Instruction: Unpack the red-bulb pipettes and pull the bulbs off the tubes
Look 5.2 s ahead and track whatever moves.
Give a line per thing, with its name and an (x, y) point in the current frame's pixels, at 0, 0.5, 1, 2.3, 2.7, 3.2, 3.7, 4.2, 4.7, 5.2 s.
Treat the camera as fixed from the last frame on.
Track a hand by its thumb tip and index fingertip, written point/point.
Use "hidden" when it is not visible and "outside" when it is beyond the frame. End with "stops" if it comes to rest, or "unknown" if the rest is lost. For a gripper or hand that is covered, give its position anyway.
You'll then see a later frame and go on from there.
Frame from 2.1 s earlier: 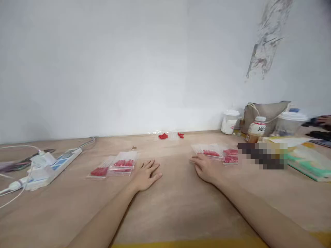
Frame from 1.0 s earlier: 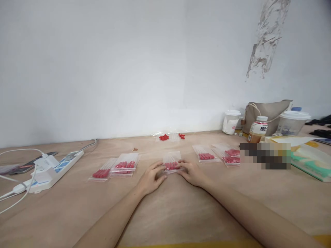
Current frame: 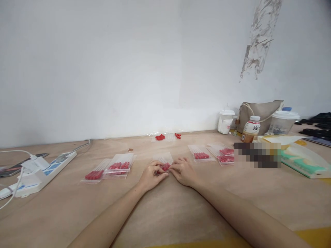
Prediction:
clear zip bag: (164, 161) (164, 161) (164, 162) (168, 171) (168, 171) (168, 172) (169, 172) (171, 170) (170, 171) (166, 170)
bunch of red-bulb pipettes: hidden hidden hidden hidden hidden hidden (171, 167) (182, 162) (182, 165) (184, 163)
left hand: (167, 173)/(167, 175) (167, 171)/(166, 171) (168, 171)/(171, 170) (163, 174)/(165, 168) (164, 174)/(168, 166) (164, 174)/(167, 166) (163, 174)/(167, 165) (163, 174)/(167, 166) (162, 175)/(166, 168) (160, 172)/(166, 171)
right hand: (171, 169)/(169, 172) (171, 171)/(168, 171) (172, 168)/(169, 172) (176, 165)/(174, 164) (174, 169)/(172, 169) (173, 172)/(173, 169) (174, 172)/(173, 169) (181, 168)/(182, 165) (183, 164)/(184, 163) (187, 164)/(187, 161)

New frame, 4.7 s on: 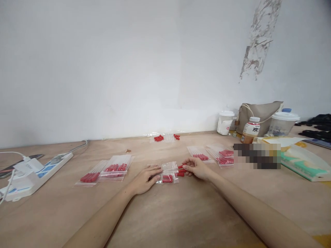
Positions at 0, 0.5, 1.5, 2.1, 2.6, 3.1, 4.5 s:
bunch of red-bulb pipettes: (179, 167) (182, 166) (185, 155) (184, 158) stops
red-bulb pipette: (179, 174) (179, 174) (179, 174) (181, 168) (183, 157) (180, 160) (182, 160)
right hand: (181, 166)/(183, 165) (185, 166)/(185, 162) (186, 164)/(182, 163) (184, 168)/(183, 168) (184, 157)/(184, 158) (182, 164)/(183, 164) (170, 181)/(165, 173)

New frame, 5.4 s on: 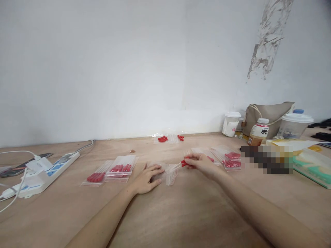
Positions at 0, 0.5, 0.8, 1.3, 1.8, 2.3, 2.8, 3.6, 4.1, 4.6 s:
clear zip bag: (169, 174) (164, 175) (164, 176) (163, 173) (160, 169) (152, 170) (152, 170) (163, 175) (161, 174) (160, 173)
bunch of red-bulb pipettes: (183, 164) (197, 156) hidden hidden hidden hidden hidden hidden hidden hidden
left hand: (160, 181)/(165, 171) (169, 183)/(171, 171) (165, 184)/(170, 172) (168, 175)/(168, 169) (166, 180)/(168, 171) (186, 167)/(186, 158) (180, 160)/(182, 163) (168, 169)/(168, 165) (161, 186)/(163, 174) (155, 167)/(152, 162)
right hand: (185, 160)/(185, 159) (197, 156)/(191, 153) (196, 161)/(190, 158) (194, 161)/(191, 157) (192, 164)/(188, 161) (195, 160)/(191, 157) (192, 163)/(188, 162) (195, 165)/(190, 164) (180, 172)/(179, 167) (190, 175)/(186, 174)

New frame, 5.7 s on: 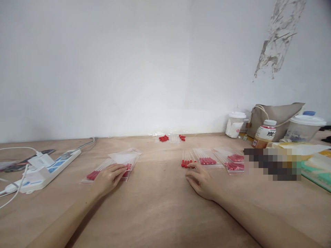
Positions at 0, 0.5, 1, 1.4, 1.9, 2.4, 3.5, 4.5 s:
clear zip bag: (122, 167) (162, 173) (159, 175) (160, 173) (164, 169) (164, 169) (168, 177) (164, 182)
left hand: (124, 173)/(129, 170) (172, 187)/(176, 181) (142, 163)/(136, 158) (163, 186)/(165, 182) (169, 175)/(172, 178) (168, 175)/(170, 178) (163, 174)/(168, 168) (161, 178)/(161, 177)
right hand: (190, 178)/(186, 177) (189, 178)/(186, 180) (175, 183)/(172, 180) (174, 178)/(173, 180) (174, 179)/(174, 173) (174, 174)/(171, 177) (178, 180)/(178, 184) (167, 180)/(165, 178)

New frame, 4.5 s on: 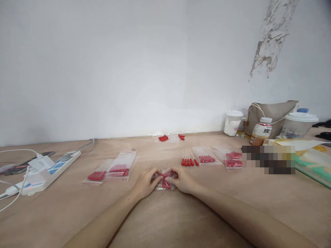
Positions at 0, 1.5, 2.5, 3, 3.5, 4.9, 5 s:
red-bulb pipette: (166, 175) (177, 157) (178, 160) (178, 160) (178, 160) hidden hidden
bunch of red-bulb pipettes: hidden (164, 182) (164, 182) (170, 182) (177, 180) (181, 161) (182, 160)
left hand: (162, 176)/(162, 176) (159, 176)/(162, 171) (157, 175)/(161, 171) (168, 187)/(172, 174) (170, 188)/(173, 176) (165, 188)/(171, 178) (165, 188)/(171, 178)
right hand: (168, 178)/(166, 177) (176, 164)/(174, 165) (181, 169)/(180, 168) (177, 183)/(172, 176) (181, 183)/(177, 180) (186, 158)/(185, 153) (186, 157)/(187, 152)

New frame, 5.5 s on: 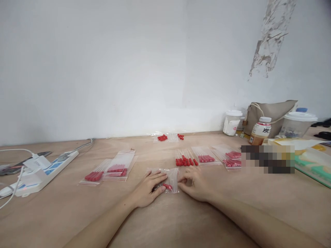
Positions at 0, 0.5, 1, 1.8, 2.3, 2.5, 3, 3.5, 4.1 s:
clear zip bag: (167, 180) (166, 180) (168, 179) (168, 179) (168, 179) (168, 179) (167, 180) (164, 180) (112, 158)
red-bulb pipette: (167, 186) (169, 185) (203, 147) (189, 157) (188, 150) (191, 157) stops
right hand: (180, 182)/(180, 184) (172, 188)/(175, 188) (208, 148)/(207, 148) (188, 159)/(189, 156) (191, 153)/(191, 157) (194, 158)/(196, 161) (177, 199)/(167, 183) (181, 209)/(169, 185) (182, 209)/(173, 191)

